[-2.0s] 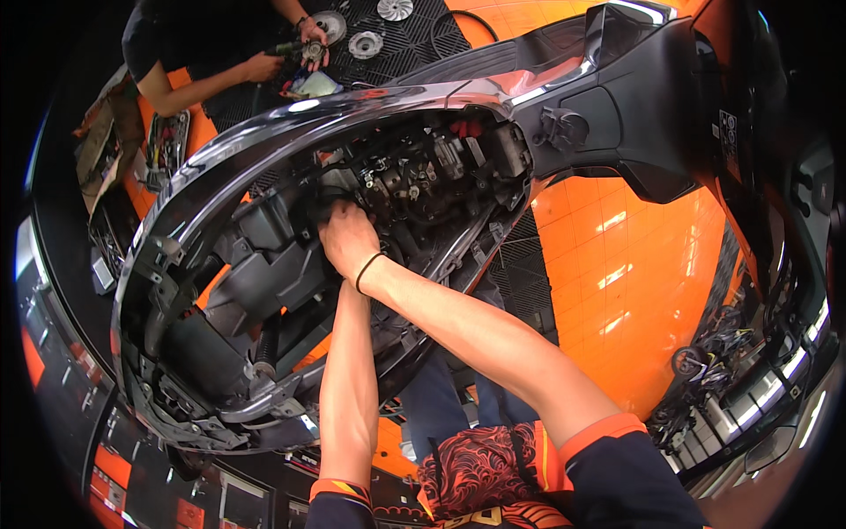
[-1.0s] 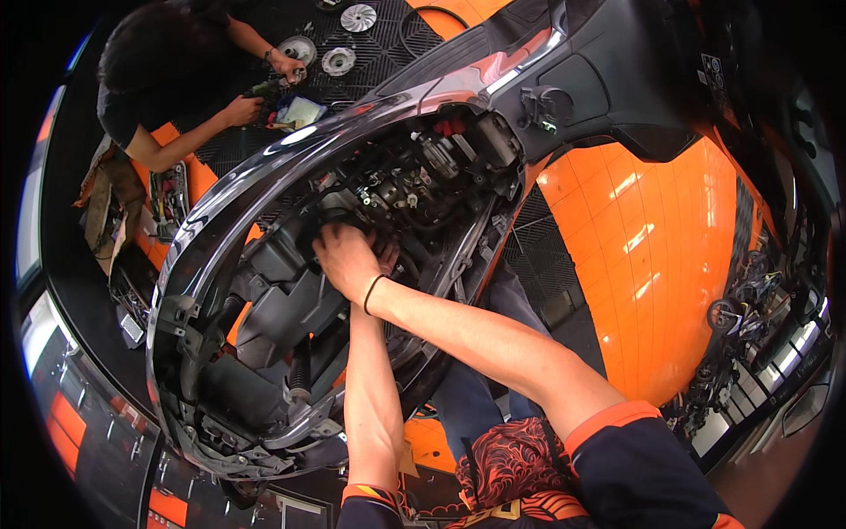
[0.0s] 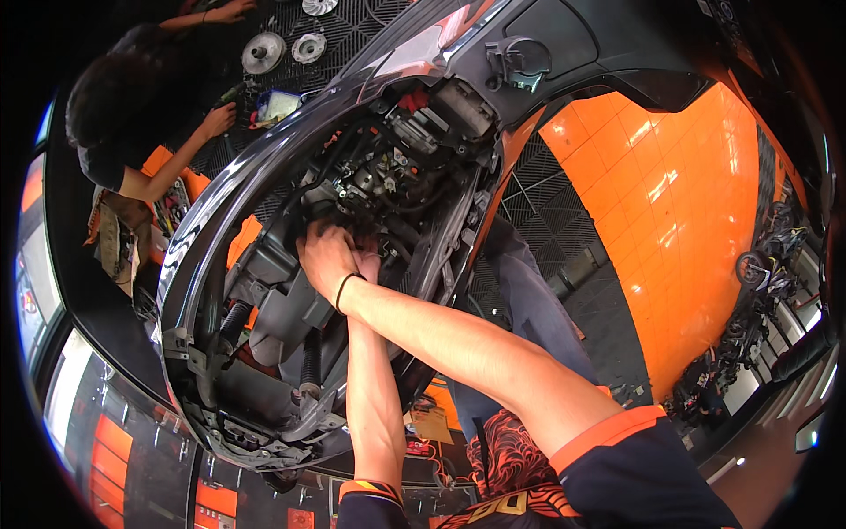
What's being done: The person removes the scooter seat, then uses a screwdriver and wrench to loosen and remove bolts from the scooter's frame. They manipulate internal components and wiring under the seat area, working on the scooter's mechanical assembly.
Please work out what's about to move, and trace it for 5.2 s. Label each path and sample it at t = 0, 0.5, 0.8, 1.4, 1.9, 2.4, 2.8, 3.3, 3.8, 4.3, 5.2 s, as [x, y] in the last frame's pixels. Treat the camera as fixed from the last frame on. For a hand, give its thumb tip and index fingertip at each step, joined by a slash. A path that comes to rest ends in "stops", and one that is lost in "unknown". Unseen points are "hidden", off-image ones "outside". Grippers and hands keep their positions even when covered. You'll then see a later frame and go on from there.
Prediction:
left hand: [341, 229]/[352, 221] [343, 229]/[354, 221] [341, 220]/[353, 211] [379, 204]/[371, 192] [383, 202]/[371, 188] [374, 208]/[375, 191] [378, 205]/[377, 192] [365, 213]/[367, 197] stops
right hand: [312, 252]/[313, 240] [305, 238]/[310, 226] [302, 227]/[309, 215] [337, 219]/[327, 197] [326, 214]/[310, 189] [339, 218]/[331, 200] [336, 222]/[326, 206] [339, 215]/[322, 196] [342, 213]/[328, 193] [334, 217]/[327, 203] [348, 220]/[338, 205]

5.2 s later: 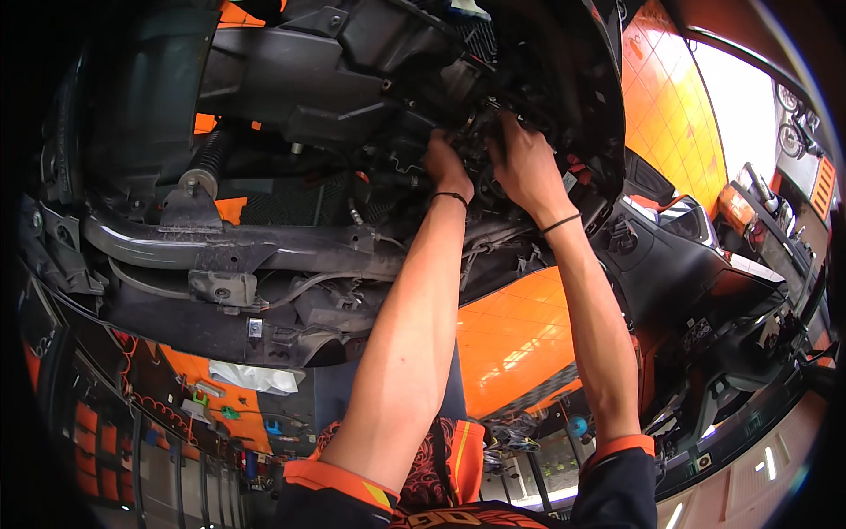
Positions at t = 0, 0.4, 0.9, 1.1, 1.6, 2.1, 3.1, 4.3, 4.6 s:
green-handled screwdriver: hidden [509, 179] [504, 190] [511, 220] [496, 262] hidden hidden hidden hidden
left hand: [443, 127]/[459, 125] [442, 121]/[445, 133] [450, 125]/[429, 126] [444, 121]/[417, 115] [483, 156]/[484, 130] [466, 147]/[474, 123] [509, 143]/[507, 124] [509, 144]/[499, 133] [502, 144]/[491, 128]
right hand: [491, 142]/[500, 125] [508, 194]/[518, 173] [502, 211]/[514, 204] [507, 239]/[516, 230] [500, 259]/[488, 254] [510, 214]/[510, 214] [507, 220]/[513, 224] [563, 247]/[583, 241] [545, 230]/[566, 223]

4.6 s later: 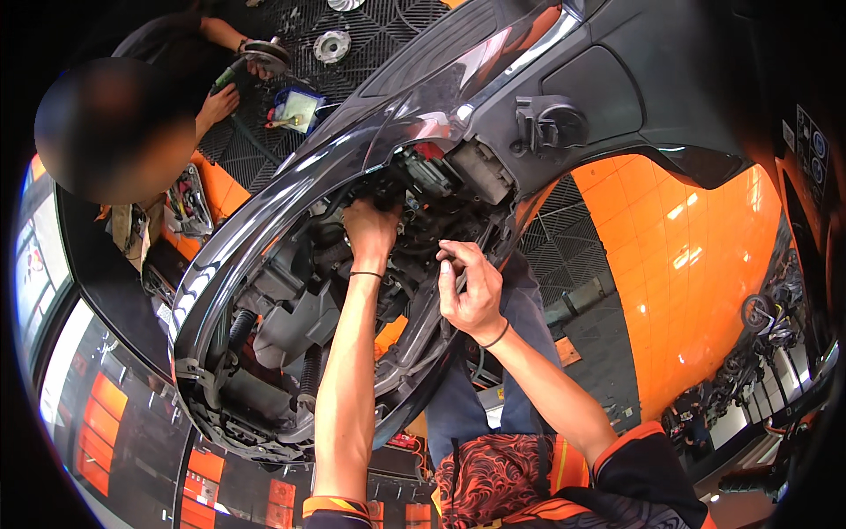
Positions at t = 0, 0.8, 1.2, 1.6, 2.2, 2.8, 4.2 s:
T-handle socket wrench: hidden hidden [553, 227] [553, 227] [550, 209] [588, 323] [398, 314]
left hand: [399, 199]/[383, 200] [394, 202]/[360, 197] [385, 196]/[355, 187] [397, 280]/[382, 247] [397, 398]/[364, 382] [425, 379]/[395, 361] [446, 391]/[425, 374]
right hand: [447, 264]/[446, 242] [373, 260]/[397, 241] [412, 279]/[426, 251] [532, 318]/[537, 310] [524, 224]/[528, 219] [563, 319]/[562, 322] [349, 353]/[351, 329]

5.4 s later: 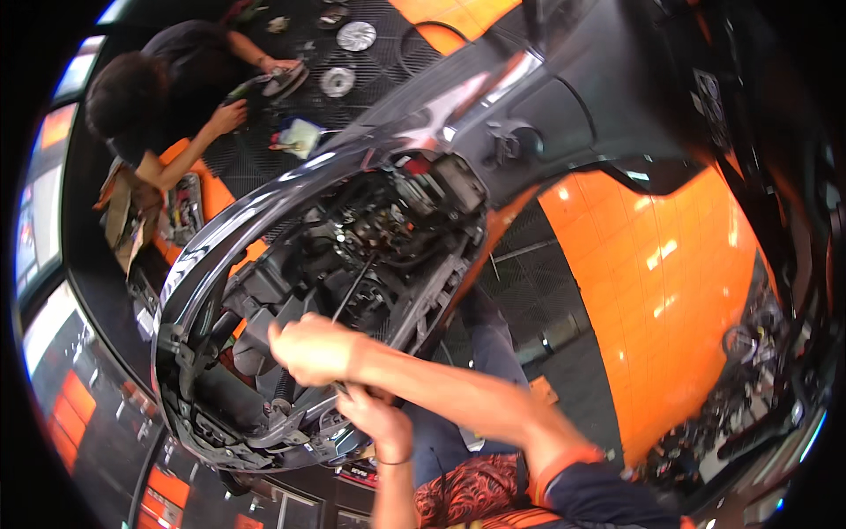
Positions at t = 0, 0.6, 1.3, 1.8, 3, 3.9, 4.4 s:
T-handle socket wrench: [346, 302] [344, 323] [341, 305] [347, 308] [346, 313] [354, 304] [350, 305]
left hand: [336, 366]/[343, 357] [347, 367]/[342, 346] [334, 336]/[323, 341] [332, 350]/[325, 358] [355, 367]/[346, 331] [333, 377]/[356, 341] [319, 360]/[345, 328]
right hand: [296, 357]/[287, 336] [349, 305]/[349, 292] [353, 285]/[351, 273] [360, 286]/[354, 274] [360, 288]/[353, 277] [359, 286]/[351, 274] [363, 282]/[356, 271]

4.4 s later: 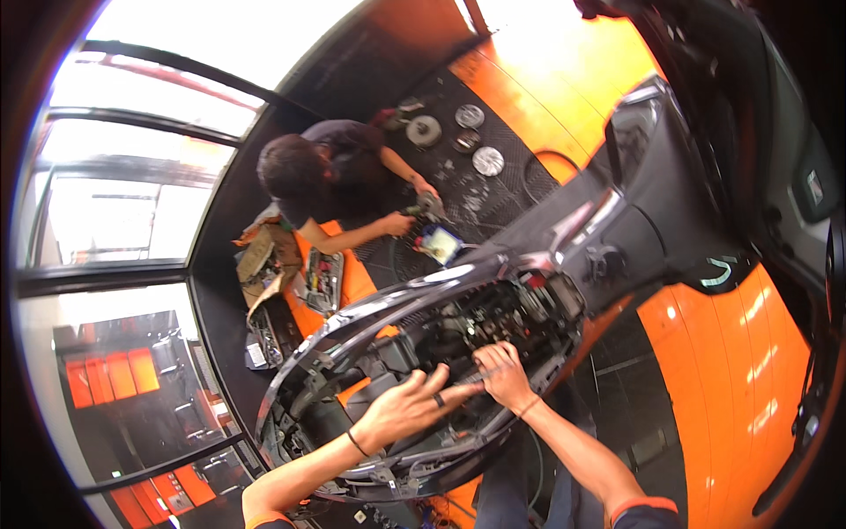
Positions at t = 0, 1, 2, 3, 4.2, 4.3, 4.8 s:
T-handle socket wrench: [468, 380] [451, 382] [450, 385] [467, 378] [435, 390] [429, 393] [422, 400]
left hand: [437, 409]/[464, 389] [428, 410]/[418, 430] [426, 402]/[413, 429] [453, 389]/[458, 388] [419, 401]/[433, 399] [413, 404]/[426, 400] [395, 414]/[409, 411]
right hand: [481, 366]/[477, 357] [467, 373]/[466, 362] [465, 371]/[467, 361] [494, 340]/[493, 333] [510, 339]/[511, 329] [511, 337]/[512, 329] [501, 339]/[505, 335]

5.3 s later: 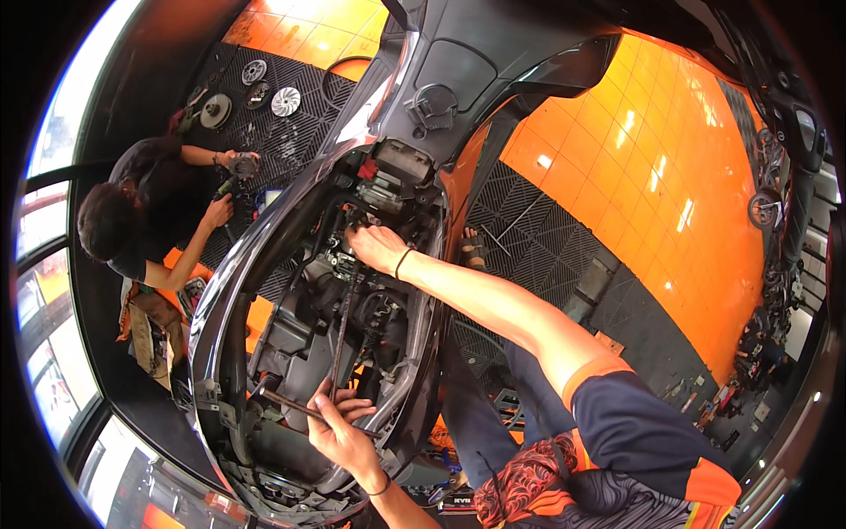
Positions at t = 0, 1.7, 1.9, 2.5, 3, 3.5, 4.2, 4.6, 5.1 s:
T-handle socket wrench: [340, 344] [528, 249] [536, 240] hidden hidden hidden hidden hidden hidden
left hand: [316, 396]/[326, 381] [555, 323]/[544, 300] [473, 342]/[470, 323] [354, 240]/[335, 235] [370, 229]/[321, 230] [362, 236]/[323, 219] [372, 233]/[327, 222] [369, 238]/[338, 213] [349, 248]/[334, 218]
right hand: [358, 243]/[357, 236] [533, 265]/[535, 269] [543, 262]/[545, 251] [460, 247]/[454, 242] [378, 266]/[381, 241] [371, 276]/[368, 241] [374, 262]/[381, 267] [373, 266]/[384, 267] [366, 271]/[375, 247]

